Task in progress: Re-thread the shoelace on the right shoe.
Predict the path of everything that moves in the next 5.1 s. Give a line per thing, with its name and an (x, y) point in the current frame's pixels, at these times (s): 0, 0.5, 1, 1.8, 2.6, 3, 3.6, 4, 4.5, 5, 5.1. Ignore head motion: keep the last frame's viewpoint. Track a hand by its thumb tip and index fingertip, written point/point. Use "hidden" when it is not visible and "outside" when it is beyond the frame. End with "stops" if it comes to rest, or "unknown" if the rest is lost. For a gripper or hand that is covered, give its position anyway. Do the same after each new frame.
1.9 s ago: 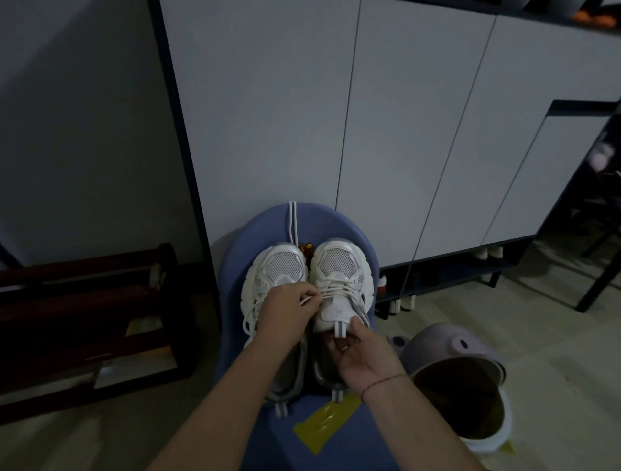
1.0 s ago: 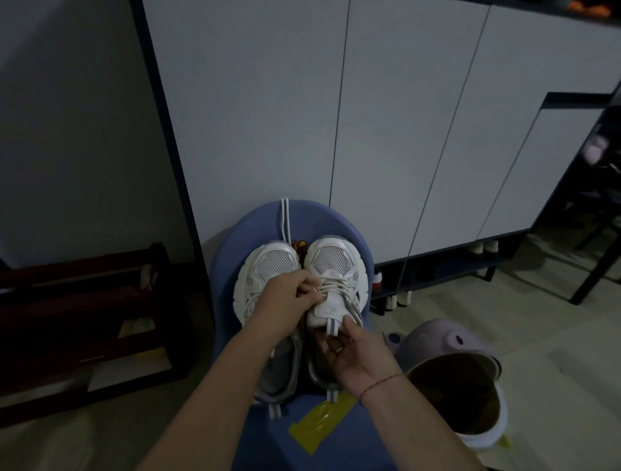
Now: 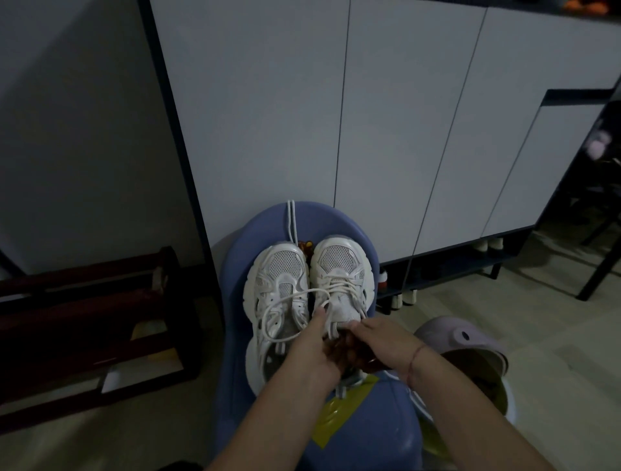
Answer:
white shoelace: (325, 291) (329, 288) (349, 289) (349, 290) (351, 287) (350, 294) (357, 295) (362, 296) (361, 296) (345, 289) (350, 291)
left hand: (331, 303)/(356, 322) (340, 306)/(350, 307) (342, 308)/(347, 308) (341, 310)/(346, 310) (346, 312)/(348, 313) (345, 312)/(349, 312) (362, 306)/(387, 322) (358, 307)/(377, 314) (375, 309)/(389, 322) (357, 294)/(365, 317) (343, 286)/(350, 313)
right hand: (344, 318)/(348, 343) (340, 293)/(341, 294) (433, 269)/(427, 285) (403, 274)/(403, 280) (384, 275)/(387, 285) (364, 330)/(370, 351) (372, 311)/(371, 322) (386, 294)/(386, 306) (381, 292)/(377, 310) (354, 301)/(341, 302) (359, 294)/(360, 305)

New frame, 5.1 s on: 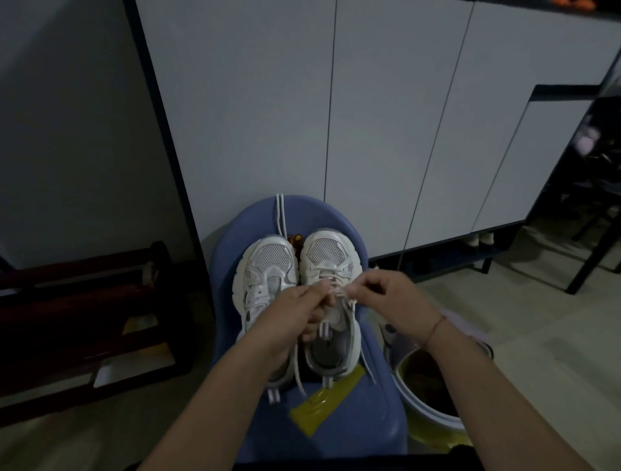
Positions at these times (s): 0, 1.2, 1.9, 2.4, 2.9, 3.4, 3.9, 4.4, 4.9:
white shoelace: (334, 282) (329, 282) (333, 283) (329, 280) (330, 279) (328, 279) (322, 277) (332, 279) (330, 282)
white mesh sneaker: (331, 301) (331, 301) (329, 297) (328, 293) (325, 293) (326, 293) (320, 292) (332, 293) (329, 295)
left hand: (328, 277)/(335, 303) (324, 288)/(334, 309) (311, 292)/(331, 313) (309, 294)/(328, 309) (324, 295)/(333, 307) (331, 305)/(334, 312) (323, 300)/(331, 311) (311, 286)/(315, 311) (319, 289)/(319, 286)
right hand: (344, 285)/(346, 296) (335, 296)/(334, 295) (345, 285)/(350, 289) (339, 284)/(340, 288) (344, 286)/(343, 285) (340, 288)/(341, 286) (334, 280)/(339, 307) (332, 294)/(308, 296) (328, 304)/(311, 303)

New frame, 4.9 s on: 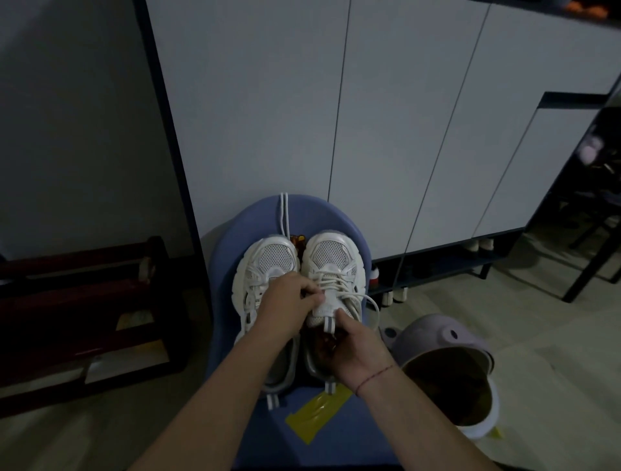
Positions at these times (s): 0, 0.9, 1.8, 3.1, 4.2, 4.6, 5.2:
left hand: (323, 292)/(322, 289) (282, 274)/(285, 280) (253, 265)/(250, 268) (301, 283)/(310, 304) (316, 292)/(311, 304) (316, 291)/(312, 295) (317, 293)/(311, 294)
right hand: (331, 308)/(314, 306) (329, 306)/(316, 307) (328, 307)/(316, 314) (342, 267)/(340, 267) (310, 307)/(306, 297) (307, 309)/(305, 297) (315, 308)/(309, 308)

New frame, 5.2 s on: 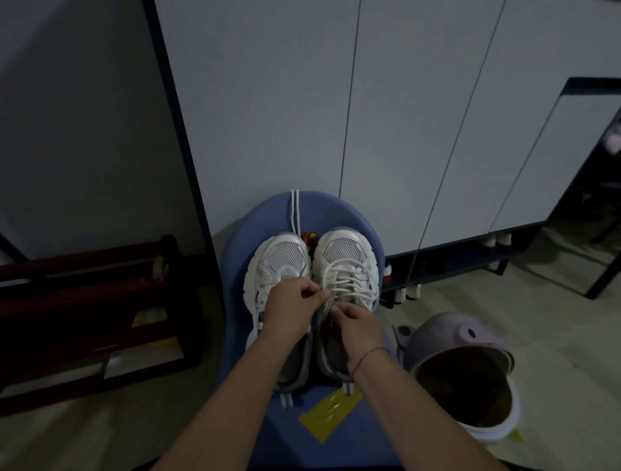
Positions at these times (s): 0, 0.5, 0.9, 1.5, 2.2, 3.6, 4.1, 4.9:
white shoelace: (344, 284) (340, 288) (339, 286) (339, 287) (338, 289) (355, 290) stops
left hand: (330, 292)/(323, 292) (327, 294)/(314, 288) (323, 295)/(314, 292) (318, 298)/(314, 294) (319, 297)/(313, 294) (351, 300)/(361, 319) (347, 301)/(356, 318) (348, 297)/(353, 306)
right hand: (328, 306)/(321, 307) (355, 385)/(360, 395) (322, 309)/(328, 330) (321, 311)/(325, 331) (322, 339)/(329, 349) (373, 278)/(369, 285) (375, 280)/(371, 285) (378, 286)/(377, 293)

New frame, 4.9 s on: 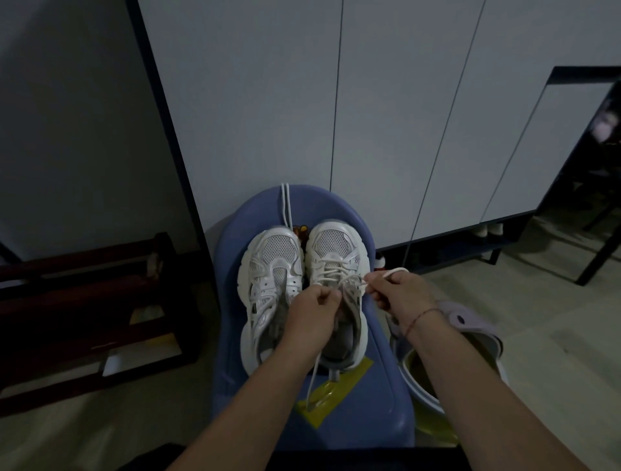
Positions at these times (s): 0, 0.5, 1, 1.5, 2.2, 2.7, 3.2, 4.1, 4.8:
white shoelace: (347, 278) (347, 277) (343, 278) (345, 278) (342, 283) (343, 283) (341, 284) (329, 284) (327, 270)
left hand: (338, 286)/(343, 296) (339, 298)/(350, 295) (341, 296)/(352, 295) (344, 292)/(356, 296) (353, 343)/(356, 351) (349, 308)/(357, 315) (350, 314)/(359, 323) (319, 297)/(325, 309) (292, 283)/(302, 285)
right hand: (367, 276)/(366, 282) (358, 280)/(361, 293) (353, 284)/(350, 285) (350, 286)/(353, 290) (350, 301)/(348, 293) (357, 299)/(357, 296) (345, 300)/(351, 294) (340, 293)/(334, 267) (357, 262)/(357, 272)

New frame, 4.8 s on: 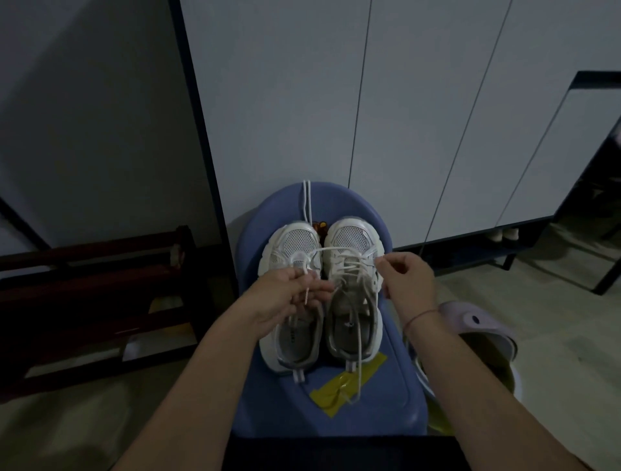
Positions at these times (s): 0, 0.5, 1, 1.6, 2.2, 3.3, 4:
white shoelace: (347, 264) (346, 267) (346, 267) (347, 268) (347, 270) (350, 277) (350, 281)
left hand: (314, 275)/(324, 277) (321, 281)/(323, 273) (328, 284)/(328, 276) (339, 290)/(330, 281) (336, 291)/(324, 278) (335, 292)/(325, 279) (320, 299)/(319, 293)
right hand: (377, 258)/(376, 267) (332, 290)/(333, 300) (334, 291)/(329, 294) (339, 292)/(337, 300) (341, 302)/(340, 305) (338, 336)/(343, 355) (344, 323)/(341, 334)

